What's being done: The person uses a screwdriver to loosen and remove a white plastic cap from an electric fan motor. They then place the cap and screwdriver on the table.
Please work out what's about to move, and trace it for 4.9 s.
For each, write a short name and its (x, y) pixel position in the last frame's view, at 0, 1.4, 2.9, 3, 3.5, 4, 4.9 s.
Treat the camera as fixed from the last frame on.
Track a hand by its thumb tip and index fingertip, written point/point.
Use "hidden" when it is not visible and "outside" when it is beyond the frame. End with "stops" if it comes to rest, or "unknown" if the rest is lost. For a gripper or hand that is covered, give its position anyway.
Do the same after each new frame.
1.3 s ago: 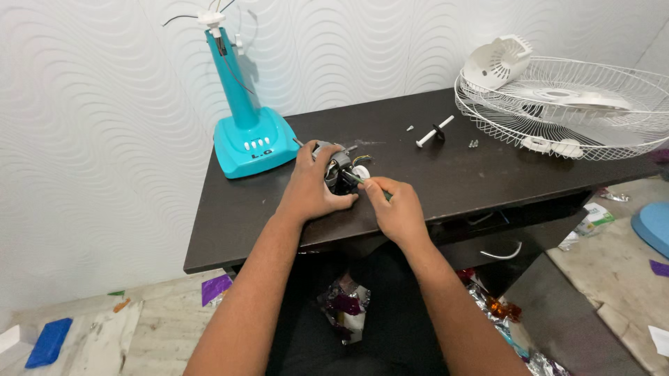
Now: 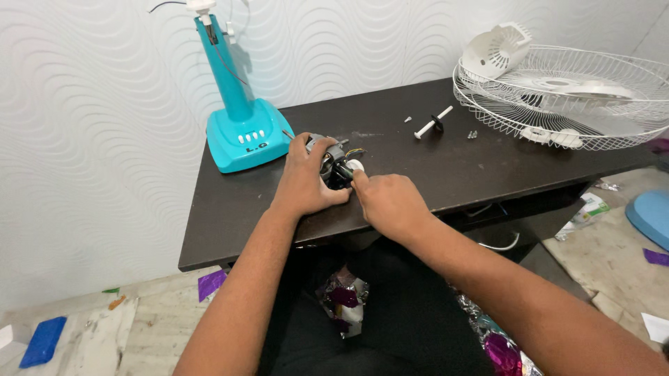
green screwdriver: (349, 171) (360, 175) (366, 177) stops
right hand: (353, 186)/(362, 182) (356, 171)/(358, 171) (356, 174)/(358, 174) (355, 176)/(358, 173) (358, 175)/(365, 176) stops

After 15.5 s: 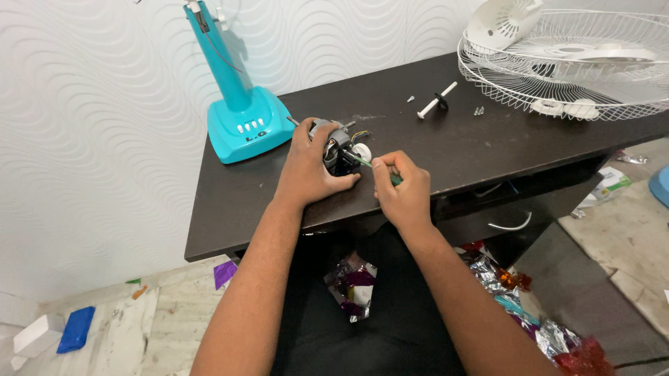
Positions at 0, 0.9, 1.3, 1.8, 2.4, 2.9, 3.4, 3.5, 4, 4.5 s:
green screwdriver: (377, 169) (387, 169) (381, 152) hidden hidden hidden hidden hidden (380, 156) (380, 156)
right hand: (373, 162)/(374, 167) (381, 160)/(379, 156) (373, 152)/(377, 145) (342, 151)/(351, 152) (346, 156)/(355, 153) (349, 153)/(356, 149) (350, 156)/(359, 156) (348, 154)/(358, 156) (400, 155)/(405, 158) (407, 164)/(412, 164)

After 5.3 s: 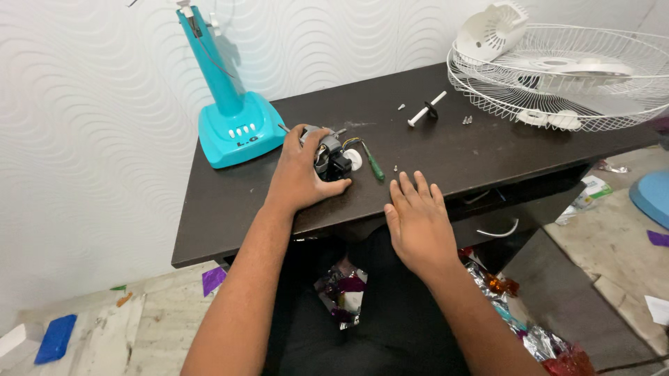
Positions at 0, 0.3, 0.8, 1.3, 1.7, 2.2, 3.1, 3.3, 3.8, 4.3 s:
small silver screw: (395, 168) (395, 168) (448, 155) (451, 153) hidden hidden hidden hidden hidden hidden
right hand: (387, 207)/(394, 182) (384, 191)/(390, 167) (429, 173)/(441, 151) (421, 189)/(435, 170) (428, 165)/(447, 147) (438, 148)/(458, 130) (439, 144)/(457, 133) (441, 145)/(456, 136) (433, 155)/(444, 141) (425, 162)/(439, 144)

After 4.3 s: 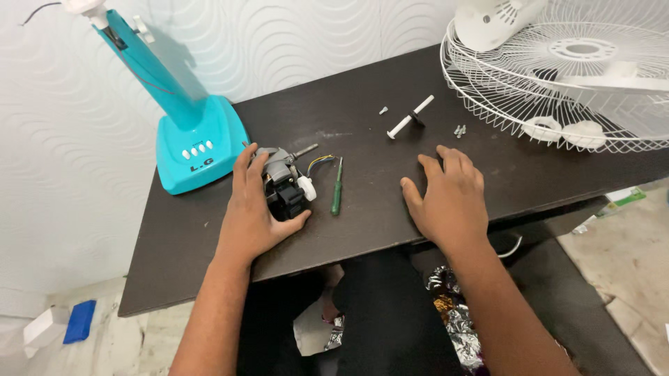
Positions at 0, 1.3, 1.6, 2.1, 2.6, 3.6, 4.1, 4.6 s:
grey and black fan motor: (282, 181) (259, 172) (256, 167) (258, 168) (256, 168) (258, 164) (259, 164) (253, 173)
green screwdriver: (338, 189) (323, 182) (332, 179) (342, 177) (342, 175) (346, 165) (348, 167) (344, 174)
left hand: (305, 216)/(266, 151) (242, 204)/(229, 168) (241, 201)/(228, 165) (246, 203)/(234, 169) (250, 200)/(238, 168) (249, 197)/(238, 178) (264, 201)/(238, 178) (262, 204)/(221, 172)
right hand: (406, 182)/(425, 156) (318, 180)/(324, 171) (320, 182)/(326, 175) (334, 180)/(340, 172) (334, 179)/(342, 173) (337, 169)/(349, 160) (340, 174)/(346, 160) (335, 177)/(346, 161)

